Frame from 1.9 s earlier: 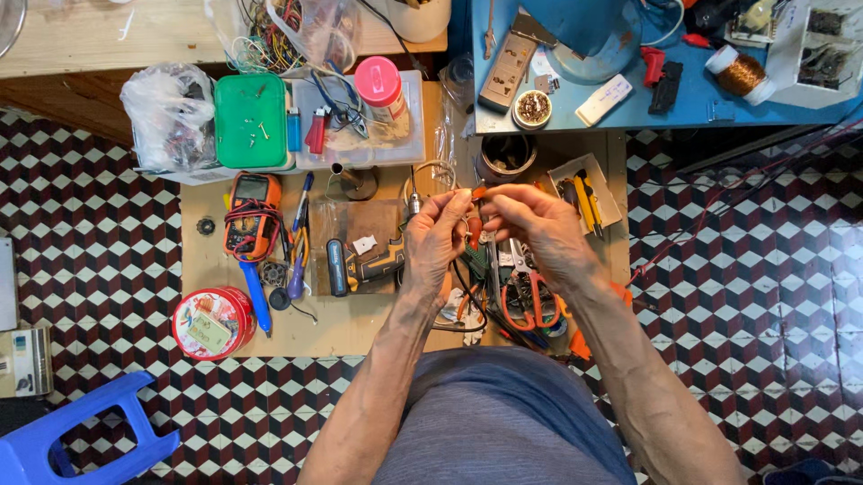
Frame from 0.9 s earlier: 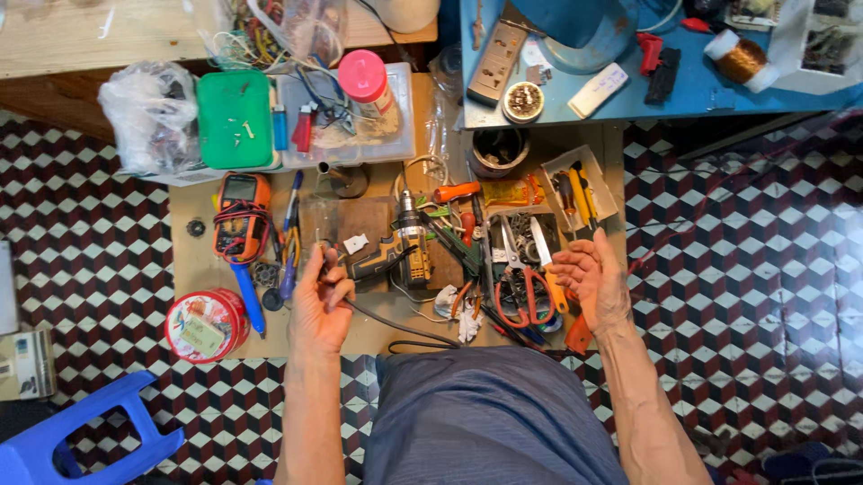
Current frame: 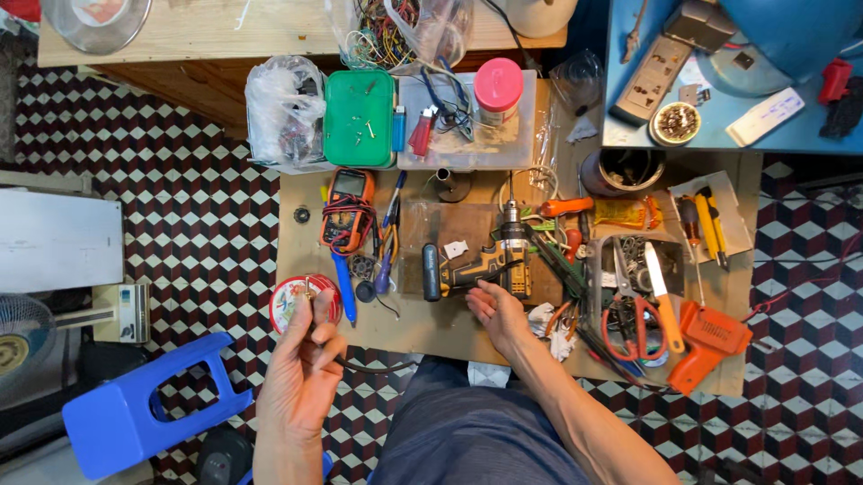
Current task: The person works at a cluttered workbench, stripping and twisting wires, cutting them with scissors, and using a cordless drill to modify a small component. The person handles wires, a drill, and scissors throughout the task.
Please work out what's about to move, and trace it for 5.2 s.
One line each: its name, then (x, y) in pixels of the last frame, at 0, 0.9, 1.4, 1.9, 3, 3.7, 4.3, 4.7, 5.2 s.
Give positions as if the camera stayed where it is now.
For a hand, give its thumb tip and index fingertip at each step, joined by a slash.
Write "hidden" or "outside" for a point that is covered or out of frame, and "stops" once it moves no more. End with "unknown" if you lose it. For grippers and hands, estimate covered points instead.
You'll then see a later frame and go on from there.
yellow and black cordless drill: (488, 261) (551, 300) (836, 370) (769, 348) (773, 341) (758, 345) (757, 344) (749, 339) (735, 303)
black cable with stripped ends: (357, 366) (419, 306) (525, 365) (567, 262) (570, 257) (565, 259) (563, 262) (558, 265) (537, 286)
left hand: (296, 301)/(309, 292) (406, 208)/(413, 206) (591, 154)/(613, 148) (552, 190)/(566, 191) (560, 184)/(570, 180) (558, 189)/(565, 188) (551, 191)/(559, 188) (540, 196)/(555, 190) (530, 216)/(541, 216)
right hand: (484, 284)/(480, 287) (560, 315)/(548, 313) (767, 395)/(758, 362) (711, 335)/(700, 302) (716, 316)/(702, 292) (709, 321)/(695, 302) (708, 320)/(686, 297) (706, 314)/(683, 287) (713, 286)/(696, 274)

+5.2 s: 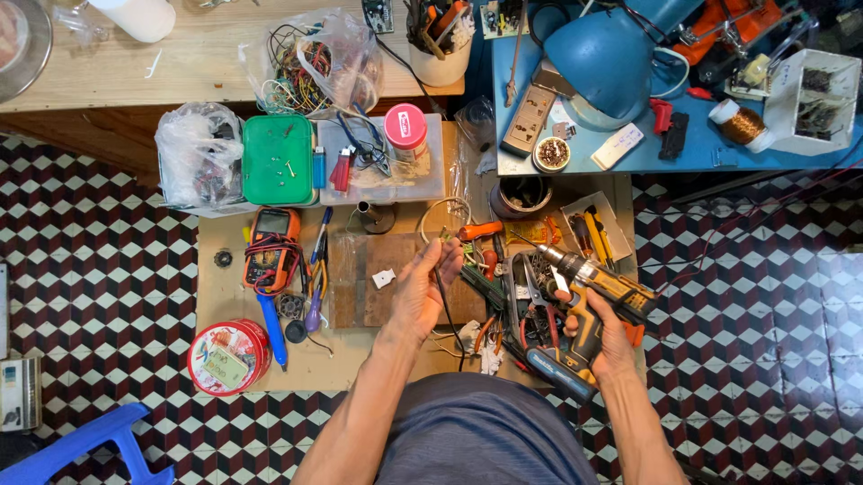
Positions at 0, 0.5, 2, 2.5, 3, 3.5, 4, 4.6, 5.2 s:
yellow and black cordless drill: (593, 303) (560, 305) (567, 336) stops
black cable with stripped ends: (446, 307) (472, 315) (470, 311) (474, 287) (466, 332) (467, 329) (460, 340) (458, 337) (462, 329)
left hand: (433, 244)/(445, 243) (485, 258)/(492, 259) (488, 244)/(502, 247) (484, 241)/(491, 225) (490, 242)/(495, 236) (503, 243)/(504, 240) (501, 246)/(504, 242) (502, 248)/(508, 247) (503, 246)/(514, 248)
right hand: (590, 292)/(579, 283) (557, 319)/(561, 321) (523, 237)/(515, 235) (473, 315)/(466, 315) (547, 234)/(534, 233) (540, 226)/(529, 223) (537, 229)/(524, 230) (534, 232)/(522, 235) (534, 235)/(519, 236)

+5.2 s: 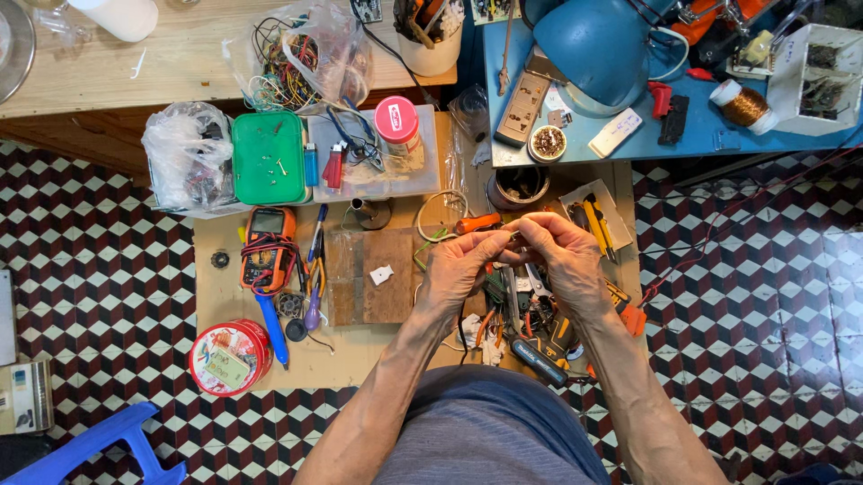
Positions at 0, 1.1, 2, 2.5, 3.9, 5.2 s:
yellow and black cordless drill: (564, 330) (588, 301) (582, 317) (582, 315) (587, 320) (569, 325)
black cable with stripped ends: (461, 323) (447, 315) (450, 303) (454, 305) (451, 300) (449, 290)
left hand: (499, 237)/(510, 238) (450, 232)/(460, 230) (427, 221)/(443, 215) (429, 220)/(445, 214) (438, 218)/(445, 215) (432, 214)/(442, 212)
right hand: (530, 225)/(515, 226) (571, 301)/(572, 294) (561, 327)/(568, 298) (560, 326)/(567, 299) (560, 327)/(556, 301) (537, 340)/(537, 324)

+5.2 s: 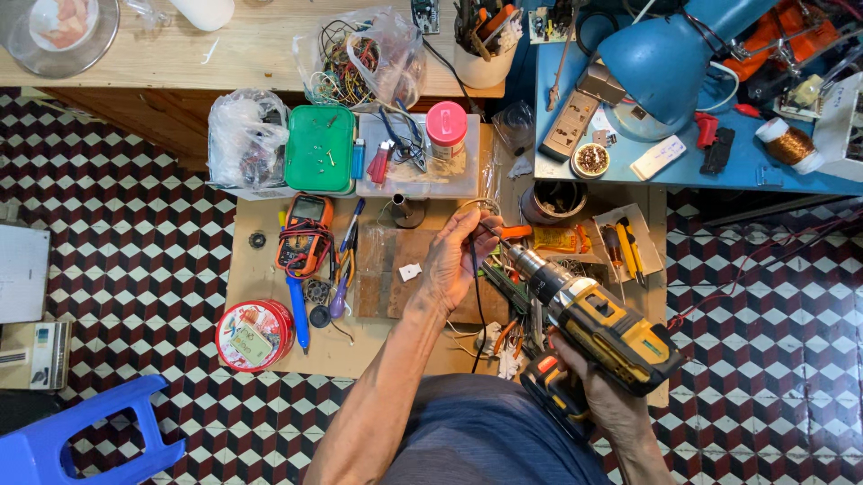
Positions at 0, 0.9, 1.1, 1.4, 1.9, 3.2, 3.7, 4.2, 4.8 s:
yellow and black cordless drill: (593, 337) (612, 310) (583, 297) (579, 292) (573, 299) stops
black cable with stripped ends: (477, 290) (457, 312) (455, 313) (452, 315) (415, 291) (296, 260) (379, 289) (491, 322) (524, 293)
small metal connector pin: (330, 158) (330, 158) (330, 158) (330, 158) (330, 158) hidden (393, 217) (533, 260) (572, 268)
left hand: (471, 214)/(479, 214) (450, 246)/(452, 235) (450, 258)/(456, 241) (443, 253)/(454, 236) (381, 255)/(398, 242) (286, 214)/(303, 208) (404, 240)/(421, 239) (521, 268)/(529, 266) (528, 265)/(531, 262)
right hand: (559, 349)/(559, 334) (603, 306)/(595, 295) (581, 293)/(575, 285) (572, 317)/(580, 325) (407, 296)/(390, 307) (351, 141)/(361, 147) (424, 220)/(415, 216) (550, 260)/(538, 259) (579, 262)/(561, 250)

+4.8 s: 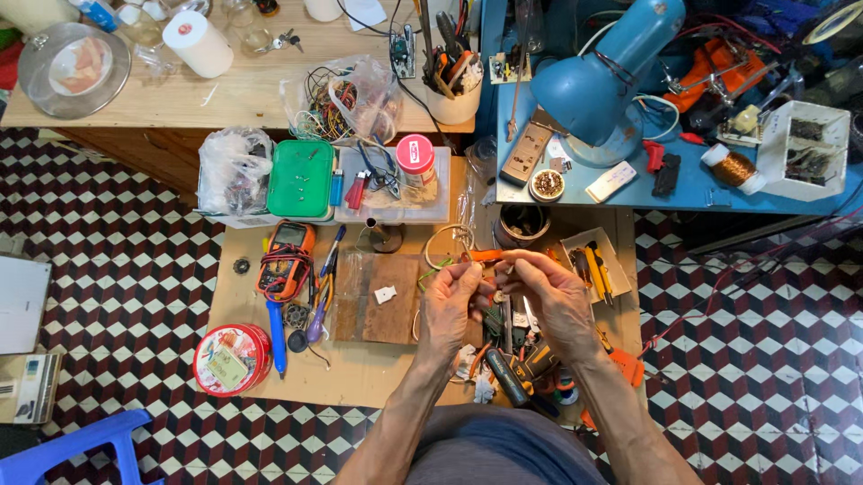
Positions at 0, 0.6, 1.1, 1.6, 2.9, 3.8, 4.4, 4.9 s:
yellow and black cordless drill: (537, 361) (537, 361) (537, 361) (537, 361) (580, 352) (537, 337) (545, 333) (558, 334)
black cable with stripped ends: (475, 296) (457, 282) (453, 281) (459, 278) (438, 326) (430, 323) stops
small metal connector pin: (510, 269) (492, 263) (486, 265) hidden (451, 262) (426, 256) (426, 256) (434, 254)
left hand: (477, 270)/(483, 269) (484, 279)/(484, 268) (481, 274)/(482, 269) (476, 269)/(481, 264) (426, 256)/(434, 254) (421, 258)/(426, 257) (423, 254)/(429, 258) (428, 257)/(435, 253)
right hand: (522, 267)/(507, 256) (513, 263)/(509, 257) (506, 269)/(501, 265) (499, 274)/(489, 274) (578, 361)/(571, 342) (546, 337)/(536, 315) (551, 333)/(539, 323) (563, 329)/(541, 317)

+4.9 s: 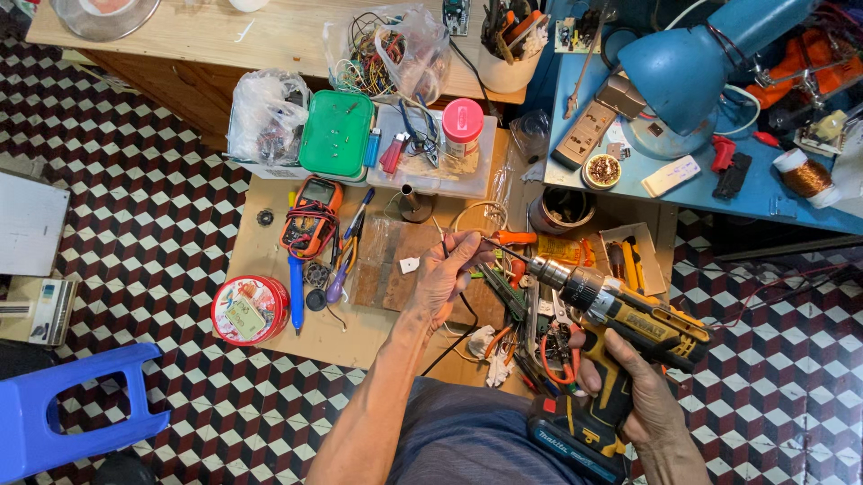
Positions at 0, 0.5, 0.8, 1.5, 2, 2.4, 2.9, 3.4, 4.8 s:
yellow and black cordless drill: (620, 346) (620, 343) (623, 341) (598, 324) (580, 357) stops
black cable with stripped ends: (468, 307) (471, 307) (474, 308) (473, 325) (498, 278) (528, 266) (494, 307) (488, 323) (496, 291)
small metal connector pin: (483, 240) (490, 239) (494, 239) (505, 257) hidden hidden hidden hidden hidden
left hand: (472, 241)/(479, 238) (476, 243)/(481, 237) (474, 243)/(480, 237) (498, 269)/(509, 261) (526, 270)/(533, 261) (520, 281)/(526, 255) (494, 270)/(510, 266) stops
right hand: (610, 336)/(585, 320) (620, 333)/(590, 319) (625, 332)/(595, 316) (584, 333)/(582, 338) (542, 266)/(536, 259) (547, 265)/(540, 256) (543, 272)/(545, 252) (540, 267)/(541, 242) (526, 269)/(526, 245)

